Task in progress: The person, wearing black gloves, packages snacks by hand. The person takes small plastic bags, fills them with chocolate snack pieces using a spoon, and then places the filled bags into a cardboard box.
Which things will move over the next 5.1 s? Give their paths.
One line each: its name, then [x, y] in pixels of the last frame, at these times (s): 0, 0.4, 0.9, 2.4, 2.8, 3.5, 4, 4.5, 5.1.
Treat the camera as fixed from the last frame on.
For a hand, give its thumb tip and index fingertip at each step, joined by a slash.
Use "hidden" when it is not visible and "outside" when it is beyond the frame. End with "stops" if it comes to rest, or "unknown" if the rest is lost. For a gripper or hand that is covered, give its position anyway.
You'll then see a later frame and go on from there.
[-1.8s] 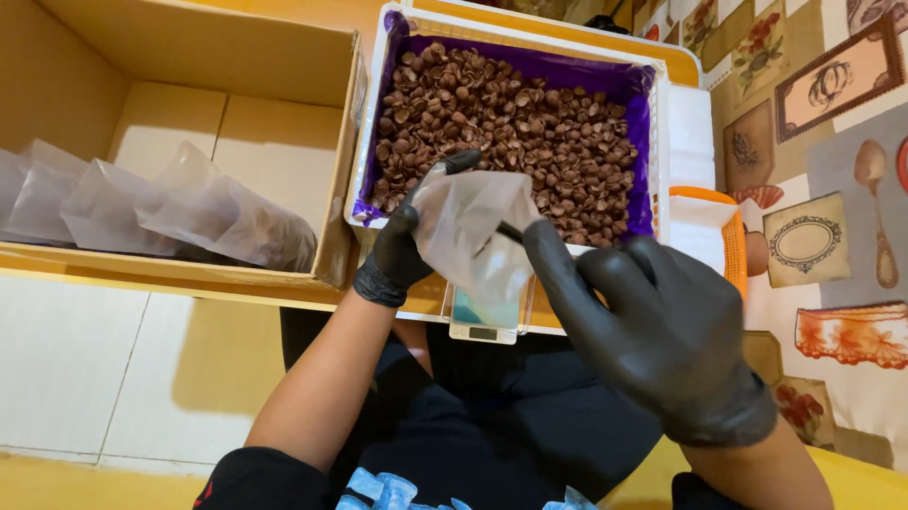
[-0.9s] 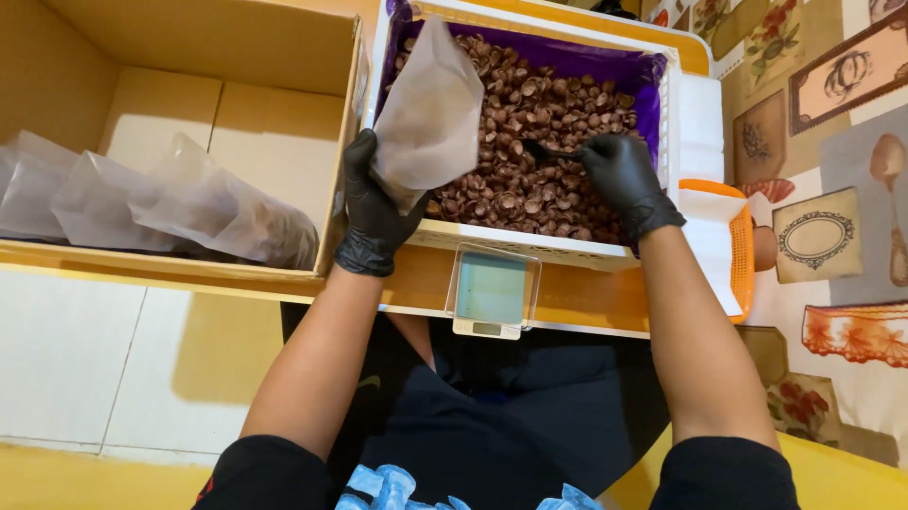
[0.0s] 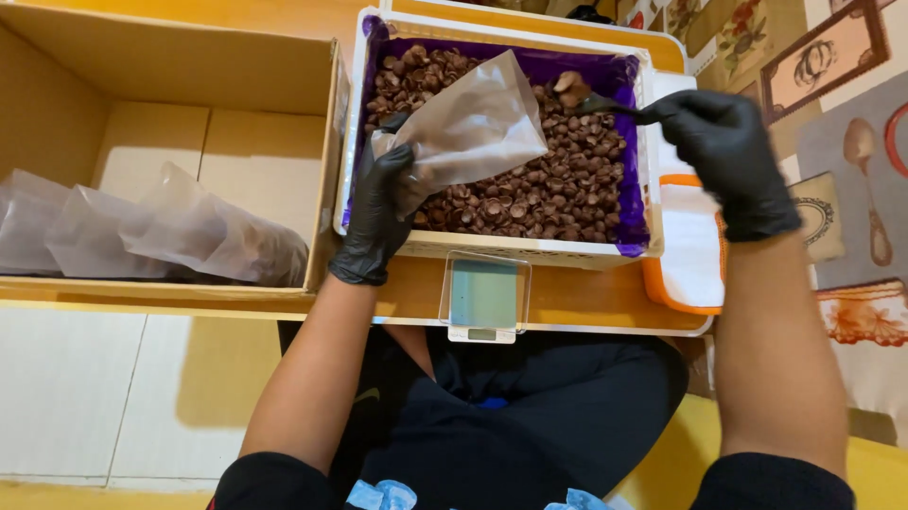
translucent plastic bag being filled with chocolate pieces: [465, 132] [473, 144] [484, 152] [432, 115] [430, 111] [433, 115] [441, 115] [464, 130] [462, 132]
black plastic spoon: [613, 106] [604, 118] [580, 131] [564, 132] [558, 128] [519, 145] [521, 147] [614, 76] [522, 139]
left hand: [407, 152]/[423, 135] [420, 155]/[421, 115] [433, 152]/[427, 122] [377, 112]/[396, 120] [375, 109]/[395, 121] [375, 111]/[393, 124] [379, 117]/[382, 109] [396, 131]/[428, 118] [390, 128]/[431, 120]
right hand: [664, 113]/[650, 107] [665, 111]/[657, 110] [636, 126]/[631, 120] [590, 128]/[587, 125] [585, 126]/[581, 123] [527, 141]/[524, 135] [543, 140]/[538, 137] [675, 58]/[662, 61] [561, 131]/[557, 119]

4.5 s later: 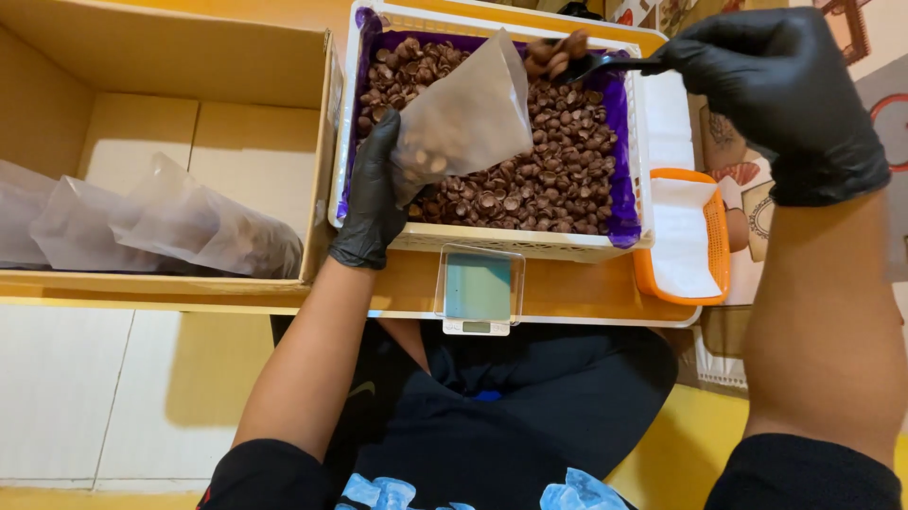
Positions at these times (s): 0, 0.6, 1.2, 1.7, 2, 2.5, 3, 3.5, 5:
translucent plastic bag being filled with chocolate pieces: [461, 119] [459, 121] [461, 123] [432, 101] [431, 101] [436, 102] [456, 109] [471, 126] [431, 93]
black plastic spoon: [610, 64] [521, 125] [521, 126] [561, 162] [527, 175] [515, 176] [554, 148] [586, 83] [530, 164]
left hand: [394, 119]/[425, 107] [387, 116]/[428, 109] [385, 119]/[423, 116] [368, 104]/[396, 102] [365, 103]/[394, 97] [371, 100]/[397, 95] [393, 102]/[408, 105] [404, 118]/[424, 110] [370, 95]/[391, 85]
right hand: [670, 46]/[657, 50] [560, 116]/[556, 105] [539, 132]/[527, 115] [592, 155]/[588, 158] [538, 169]/[534, 168] [535, 169]/[531, 170] [584, 140]/[580, 136] [627, 72]/[621, 68] [550, 160]/[549, 158]

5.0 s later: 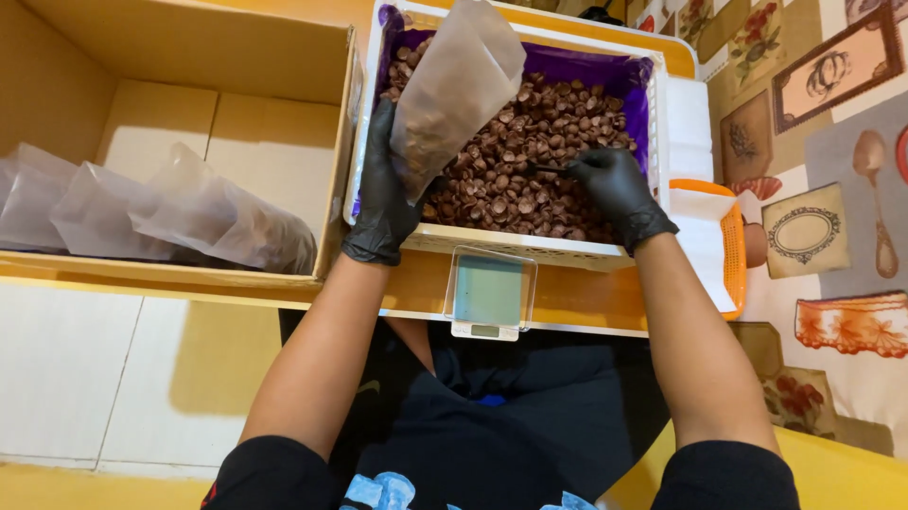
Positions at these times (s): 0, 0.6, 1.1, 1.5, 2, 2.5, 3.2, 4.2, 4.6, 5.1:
translucent plastic bag being filled with chocolate pieces: [454, 93] [485, 112] [457, 100] [449, 89] [441, 169] [450, 191] [596, 309] [585, 323] [563, 319] [515, 292]
black plastic spoon: [548, 169] [636, 50] [629, 190] [630, 242] stops
left hand: [393, 93]/[415, 83] [414, 110]/[437, 97] [384, 106]/[429, 90] [388, 128]/[402, 110] [373, 205]/[391, 183] [379, 222]/[396, 200] [520, 336]/[515, 294] [560, 374]/[542, 259] [544, 296]/[536, 286] [488, 278]/[481, 260]
right hand: [568, 166]/[567, 163] [699, 50]/[697, 50] [672, 204]/[661, 191] [605, 289]/[617, 262] [471, 364]/[463, 331] [468, 368]/[461, 332] [517, 382]/[586, 323] [569, 391]/[611, 340] [612, 367]/[633, 312] [577, 296]/[598, 276]

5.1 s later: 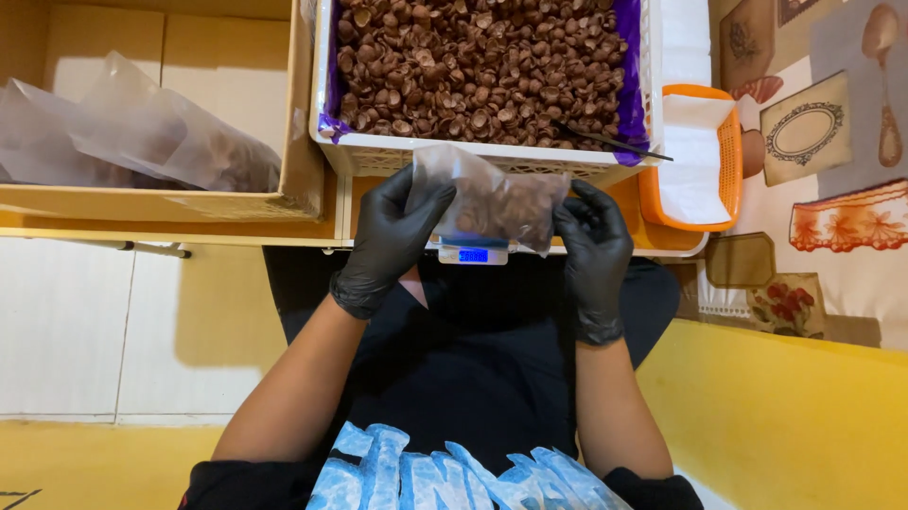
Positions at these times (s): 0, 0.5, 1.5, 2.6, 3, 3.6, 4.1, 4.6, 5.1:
translucent plastic bag being filled with chocolate pieces: [492, 201] [470, 202] [454, 207] [454, 207] [454, 207] [454, 207] [454, 207] [459, 206] [537, 225]
left hand: [460, 183]/[453, 166] [442, 192]/[439, 176] [349, 197]/[368, 206] [362, 200]/[375, 206] [363, 199]/[376, 204] [365, 201]/[378, 208] [370, 188]/[377, 209] [415, 193]/[414, 201] [528, 249]/[537, 239]
right hand: [561, 207]/[583, 184] [528, 203]/[546, 182] [571, 213]/[571, 202] [570, 219]/[564, 206] [568, 220]/[564, 206] [568, 221]/[564, 207] [570, 221]/[564, 207] [568, 221]/[565, 208] [522, 304]/[588, 191]

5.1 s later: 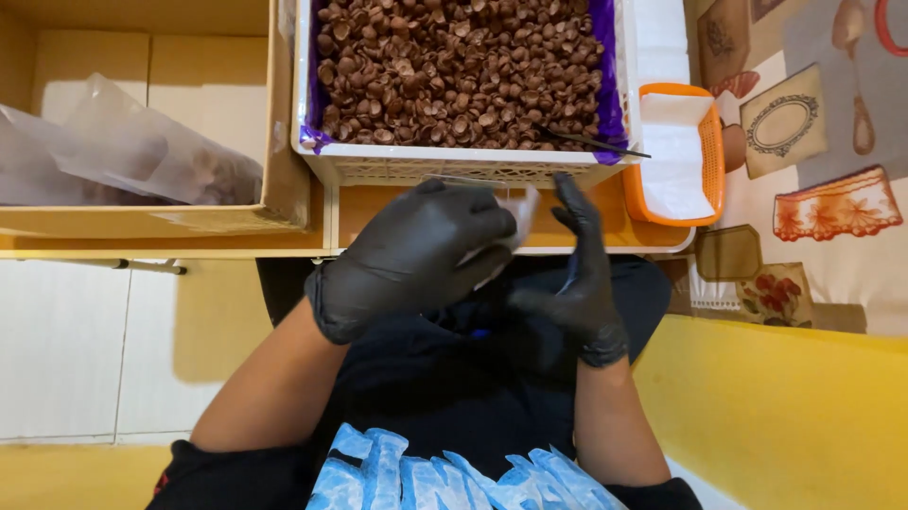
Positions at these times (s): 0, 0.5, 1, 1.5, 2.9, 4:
translucent plastic bag being filled with chocolate pieces: [514, 224] [526, 251] outside [246, 153] [272, 188] [272, 188]
filled translucent snack bag: [206, 170] [206, 170] [222, 162] [202, 153] [196, 187] [228, 200]
filled translucent snack bag: [109, 137] [109, 137] [109, 137] [109, 137] [109, 137] [118, 162]
left hand: [506, 248]/[514, 237] [395, 268]/[381, 200] [165, 168]/[160, 185] [147, 158]/[133, 156] [131, 207]/[142, 203] [53, 192]/[53, 194]
right hand: [504, 303]/[564, 189] [473, 290]/[496, 237] [159, 68]/[160, 58] [233, 169]/[212, 143] [194, 157]/[248, 162] [203, 168]/[198, 193]

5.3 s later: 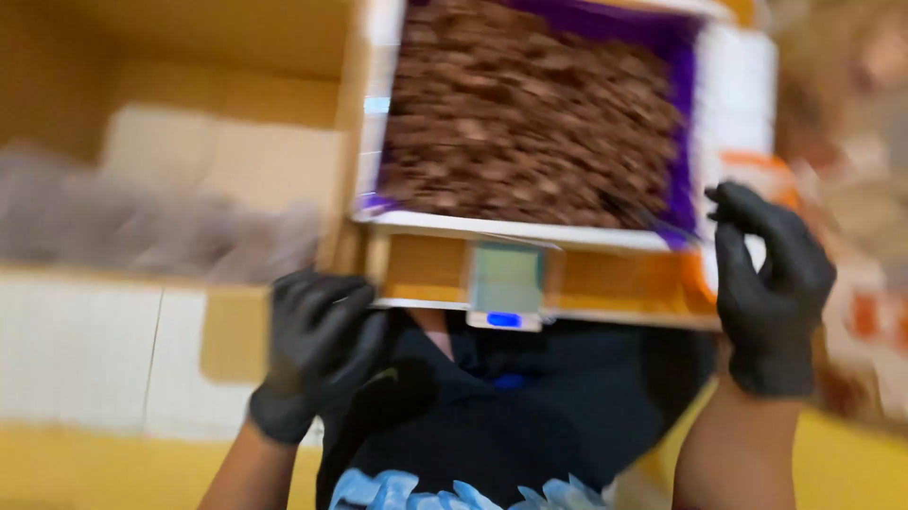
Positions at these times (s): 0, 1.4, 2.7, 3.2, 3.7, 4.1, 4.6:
empty translucent plastic bag: hidden [738, 417] [777, 435] [774, 439] [778, 430] [767, 415] [729, 415]
left hand: [377, 313]/[373, 293] [783, 382]/[773, 406] [791, 420]/[799, 416] [768, 436]/[775, 419] [753, 413]/[757, 400] [747, 422]/[746, 407] [727, 442]/[736, 411]
right hand: [729, 218]/[728, 188] [692, 487]/[715, 463] [788, 436]/[846, 410] [770, 428]/[834, 407] [796, 445]/[879, 449] [809, 444]/[828, 453] [775, 417]/[806, 415]

